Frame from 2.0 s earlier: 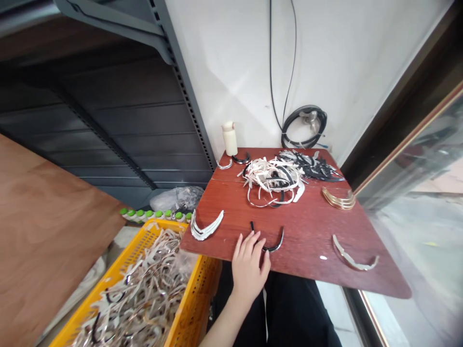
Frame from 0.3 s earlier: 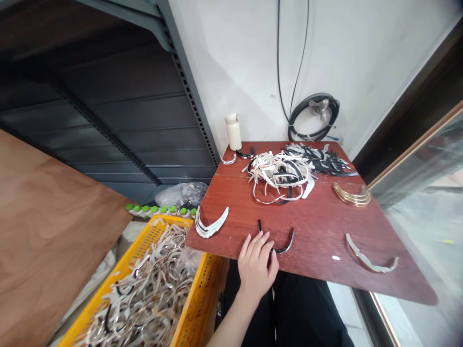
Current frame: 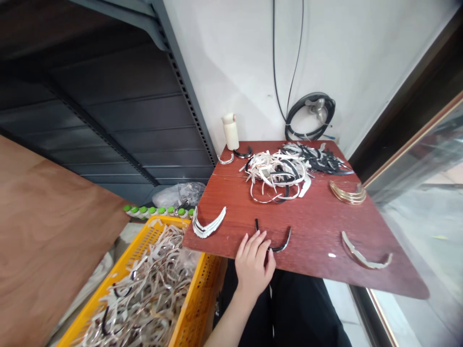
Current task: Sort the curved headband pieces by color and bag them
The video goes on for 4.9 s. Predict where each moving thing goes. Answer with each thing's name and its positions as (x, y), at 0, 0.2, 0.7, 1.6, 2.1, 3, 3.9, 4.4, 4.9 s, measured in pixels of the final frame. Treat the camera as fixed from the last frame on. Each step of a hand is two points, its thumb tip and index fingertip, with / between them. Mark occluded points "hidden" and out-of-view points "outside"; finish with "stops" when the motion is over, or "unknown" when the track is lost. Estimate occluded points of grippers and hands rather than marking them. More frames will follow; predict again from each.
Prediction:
black curved headband piece: hidden hidden hidden (289, 199) (288, 268) (280, 263) (277, 255) stops
black curved headband piece: hidden hidden hidden hidden hidden hidden (281, 171) (301, 242) (282, 263)
left hand: (267, 252)/(271, 243) (266, 252)/(271, 243) (267, 255)/(273, 250) (272, 260)/(272, 252) (276, 269)/(278, 255) (270, 261)/(270, 258) (274, 253)/(273, 253) (243, 244)/(254, 235) (297, 296)/(299, 298)

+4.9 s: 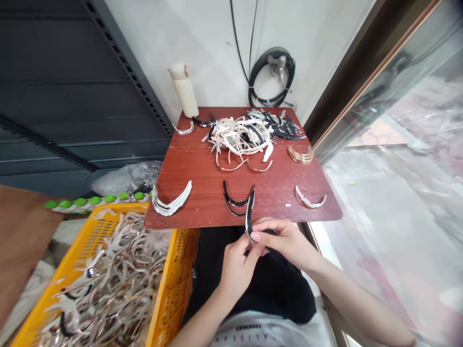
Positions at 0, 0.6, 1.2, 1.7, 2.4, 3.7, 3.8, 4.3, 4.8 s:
black curved headband piece: (250, 220) (234, 215) hidden hidden hidden hidden hidden hidden hidden
black curved headband piece: hidden hidden hidden (249, 119) (234, 217) (246, 215) stops
black curved headband piece: hidden hidden hidden hidden hidden hidden hidden (246, 121) (235, 105)
left hand: (262, 241)/(264, 242) (233, 230)/(235, 218) (238, 212)/(243, 208) (237, 210)/(242, 205) (239, 228)/(239, 229) (238, 221)/(239, 218) stops
right hand: (253, 236)/(249, 236) (239, 219)/(237, 217) (268, 155)/(265, 152) (249, 120)/(248, 118) (233, 213)/(229, 219) (251, 113)/(256, 118) (251, 115)/(255, 113) (246, 129)/(243, 129) (246, 106)/(244, 110)

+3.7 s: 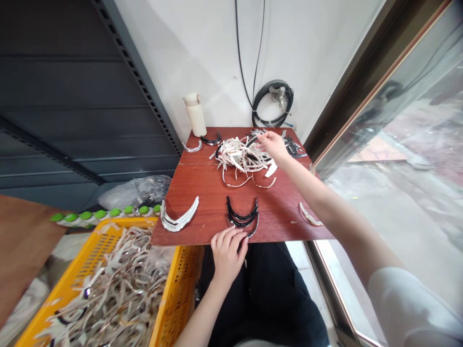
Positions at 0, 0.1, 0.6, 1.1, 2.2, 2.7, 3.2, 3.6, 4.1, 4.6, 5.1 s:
black curved headband piece: hidden hidden (251, 142) (243, 130) (252, 235) (235, 232) hidden hidden hidden hidden hidden
small clear plastic bag: hidden hidden hidden hidden hidden hidden hidden hidden hidden (155, 253) (128, 274)
left hand: (245, 238)/(246, 235) (245, 239)/(246, 236) (244, 239)/(246, 235) (244, 238)/(246, 235) (246, 255)/(248, 255) (229, 252)/(230, 245) (227, 256)/(232, 248) (161, 266)/(158, 261) (178, 246)/(174, 242) (154, 256)/(149, 255) (134, 297)/(126, 311)
right hand: (256, 135)/(260, 140) (256, 137)/(260, 135) (252, 148)/(249, 148) (252, 131)/(250, 134) (255, 258)/(249, 249) (238, 236)/(240, 237) (244, 233)/(237, 219) (244, 231)/(238, 223) (220, 294)/(204, 296) (214, 296)/(201, 298) (142, 289)/(149, 280)

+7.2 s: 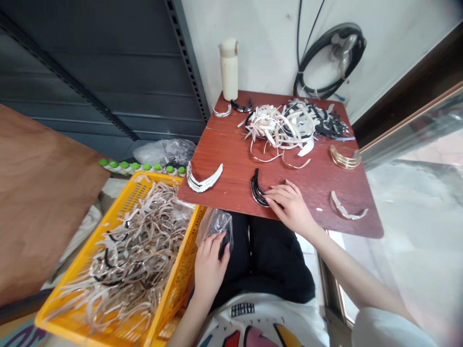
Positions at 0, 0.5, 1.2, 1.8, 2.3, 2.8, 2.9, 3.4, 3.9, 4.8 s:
stack of black curved headband pieces: (260, 197) (261, 197) (264, 196) (259, 200) (259, 214) (260, 218) (259, 221) (235, 241) (229, 259) (221, 245)
small clear plastic bag: (216, 228) (216, 228) (216, 227) (215, 228) (214, 227) (215, 227) (214, 227) (211, 227) (207, 237) (207, 236)
left hand: (227, 246)/(226, 233) (227, 245)/(226, 234) (227, 245)/(226, 233) (225, 246)/(225, 233) (225, 245)/(225, 233) (226, 245)/(225, 233) (226, 246)/(225, 233) (224, 248)/(225, 235) (211, 252)/(216, 242) (220, 259)/(225, 245)
right hand: (270, 201)/(263, 199) (267, 200)/(266, 203) (267, 205)/(264, 193) (266, 207)/(264, 203) (270, 222)/(266, 214) (274, 222)/(264, 215) (274, 222)/(265, 219) (243, 240)/(245, 243) (234, 272)/(240, 260) (223, 254)/(225, 253)

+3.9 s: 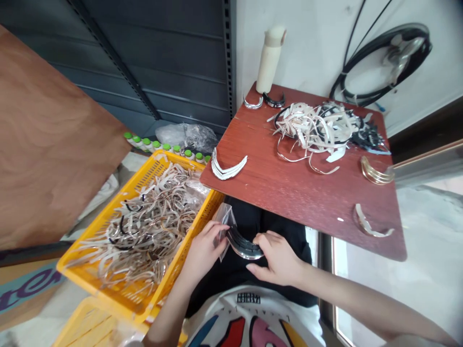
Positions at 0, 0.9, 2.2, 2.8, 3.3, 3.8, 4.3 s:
stack of black curved headband pieces: (245, 248) (235, 234) (228, 230) (213, 237) hidden hidden hidden
small clear plastic bag: (222, 223) (222, 222) (223, 233) (228, 237) (227, 238) (212, 232) (217, 239)
left hand: (224, 238)/(230, 229) (231, 246)/(238, 235) (234, 251)/(246, 225) (248, 247)/(248, 219) (217, 223)/(219, 224) (206, 237)/(211, 239) (195, 243)/(198, 248)
right hand: (249, 261)/(254, 251) (235, 242)/(237, 242) (240, 247)/(240, 245) (251, 236)/(254, 224) (231, 230)/(226, 227) (216, 237)/(214, 236) (225, 240)/(227, 240)

